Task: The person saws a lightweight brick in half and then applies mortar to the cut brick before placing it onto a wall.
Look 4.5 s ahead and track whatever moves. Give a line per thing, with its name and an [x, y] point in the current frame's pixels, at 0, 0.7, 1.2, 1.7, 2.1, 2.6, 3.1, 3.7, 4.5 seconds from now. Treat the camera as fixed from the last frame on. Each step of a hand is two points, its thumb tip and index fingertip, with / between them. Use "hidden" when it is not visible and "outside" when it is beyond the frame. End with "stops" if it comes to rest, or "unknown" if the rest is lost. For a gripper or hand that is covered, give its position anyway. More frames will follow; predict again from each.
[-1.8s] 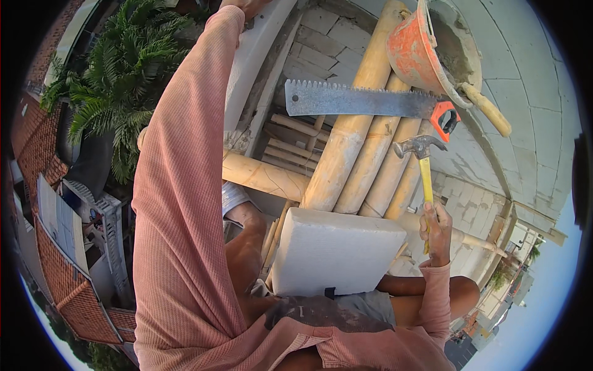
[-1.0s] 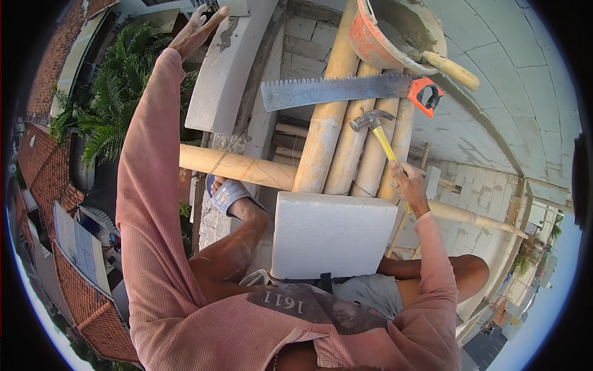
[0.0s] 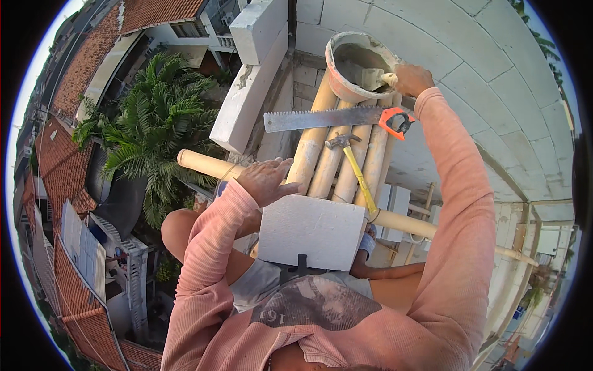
trowel with wooden handle: [385, 79] [410, 130] [412, 115] [379, 143] [265, 92] [273, 69] [290, 68] [304, 69] [382, 79]
left hand: [303, 189]/[286, 159] [361, 74]/[363, 92] [352, 76]/[361, 92] [281, 57]/[282, 67] [148, 93]/[166, 85] [125, 100]/[153, 83] [121, 105]/[146, 85] [127, 105]/[149, 90] [155, 85]/[176, 73]
right hand: [394, 83]/[400, 79] [427, 161]/[423, 136] [429, 131]/[421, 134] [391, 172]/[393, 158] [280, 103]/[283, 92] [285, 84]/[288, 71] [303, 81]/[308, 70] [320, 84]/[325, 69] [388, 75]/[386, 81]

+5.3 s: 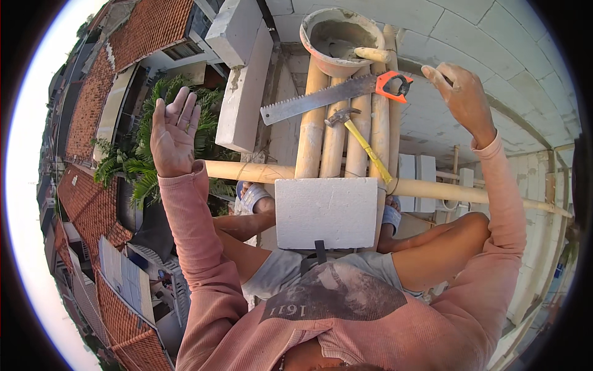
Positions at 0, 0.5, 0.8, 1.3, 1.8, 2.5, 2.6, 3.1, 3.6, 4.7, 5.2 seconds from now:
left hand: [162, 104]/[175, 93] [258, 185]/[247, 171] [275, 177]/[262, 175] [289, 176]/[289, 184] [288, 184]/[292, 180] [295, 178]/[287, 179] [294, 176]/[285, 179] [298, 162]/[292, 156] [327, 191]/[310, 174] [331, 184]/[320, 173] [331, 182]/[320, 175]
right hand: [430, 79]/[434, 75] [472, 137]/[474, 137] [449, 146]/[448, 140] [416, 170]/[416, 158] [410, 183]/[411, 170] [396, 200]/[398, 188] [394, 204]/[396, 192] [398, 194]/[401, 184] [410, 180]/[414, 169] [407, 187]/[410, 175] [408, 188]/[409, 176]

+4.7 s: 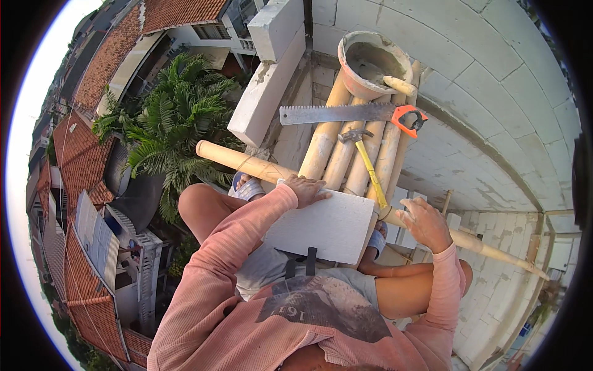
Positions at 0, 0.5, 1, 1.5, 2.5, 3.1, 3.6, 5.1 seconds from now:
left hand: [329, 196]/[320, 184] [329, 194]/[319, 185] [330, 203]/[318, 183] [333, 204]/[321, 185] [339, 209]/[326, 186] [342, 91]/[339, 101] [284, 176]/[277, 185] [285, 202]/[279, 198]
right hand: [401, 214]/[406, 204] [402, 215]/[405, 204] [402, 216]/[406, 205] [402, 215]/[407, 204] [400, 219]/[405, 211] [412, 93]/[417, 90] [366, 199]/[376, 204] [398, 125]/[403, 128]

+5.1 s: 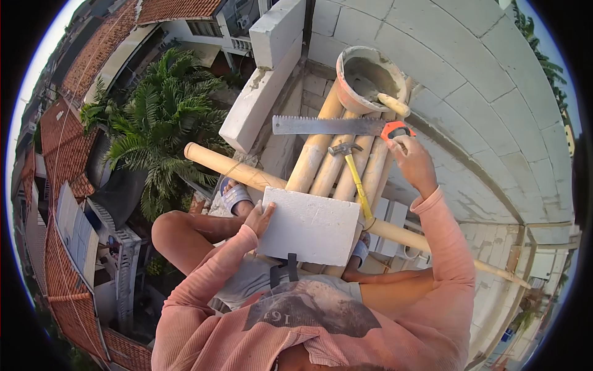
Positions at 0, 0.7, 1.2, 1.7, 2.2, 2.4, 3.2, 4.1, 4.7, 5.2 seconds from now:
trowel with wooden handle: [381, 97] [393, 79] [392, 100] [405, 97] [402, 86] [358, 34] [289, 6] [285, 22] [310, 18] [392, 91]
left hand: [277, 210]/[270, 205] [314, 206]/[311, 190] [314, 189]/[313, 167] [313, 186]/[312, 163] [316, 188]/[315, 163] [312, 187]/[311, 162] [312, 185]/[309, 159] [314, 185]/[312, 159] [312, 183]/[311, 158] [309, 186]/[307, 160]
right hand: [392, 144]/[396, 146] [407, 81]/[408, 80] [406, 106]/[407, 101] [406, 119]/[412, 115] [405, 100]/[412, 97] [365, 44]/[371, 48] [293, 2]/[292, 9] [287, 18]/[284, 26] [330, 19]/[319, 28] [403, 94]/[402, 90]

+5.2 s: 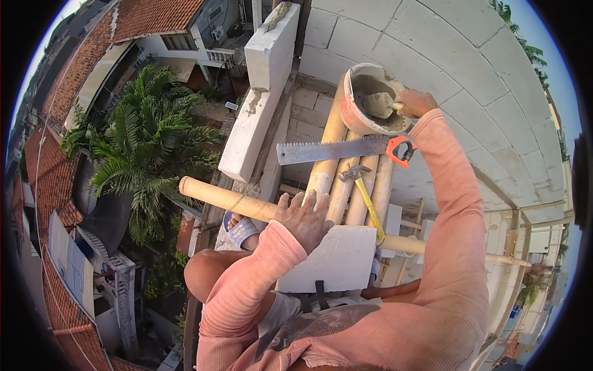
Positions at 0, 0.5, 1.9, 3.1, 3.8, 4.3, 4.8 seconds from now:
trowel with wooden handle: [393, 107] [404, 118] [281, 34] [380, 119] stops
white cut lightweight brick: [332, 259] [332, 259] [332, 259] [326, 259] [326, 267] [366, 264] [367, 233]
left hand: [327, 225]/[321, 196] [326, 223]/[320, 194] [329, 217]/[321, 190] [337, 235]/[319, 220] [326, 272]/[321, 237] [304, 276]/[317, 225] [347, 232]/[309, 180]
right hand: [403, 109]/[401, 104] [415, 124]/[410, 123] [291, 27]/[283, 38] [406, 127]/[412, 115] [348, 282]/[354, 264] [360, 284]/[396, 246] [344, 262]/[351, 237]

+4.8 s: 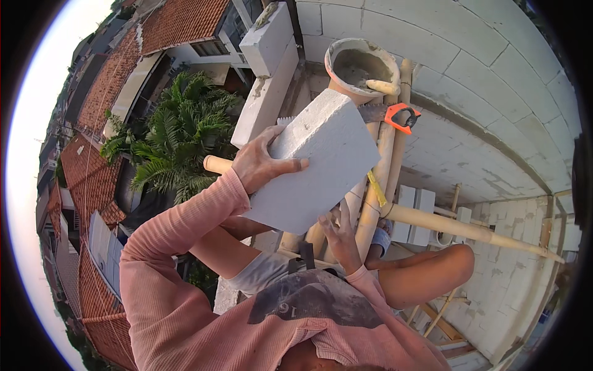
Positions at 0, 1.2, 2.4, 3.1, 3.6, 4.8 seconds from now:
white cut lightweight brick: [310, 162] [261, 9] [264, 11] [248, 22] [242, 40] [240, 32]
left hand: [304, 169]/[284, 134] outside outside [233, 33]/[207, 42] [265, 32]/[245, 32] [272, 35]/[249, 35]
right hand: [326, 214]/[344, 197] [244, 26]/[260, 8] [244, 29]/[259, 12] [255, 21]/[266, 8] [233, 7]/outside [237, 3]/outside

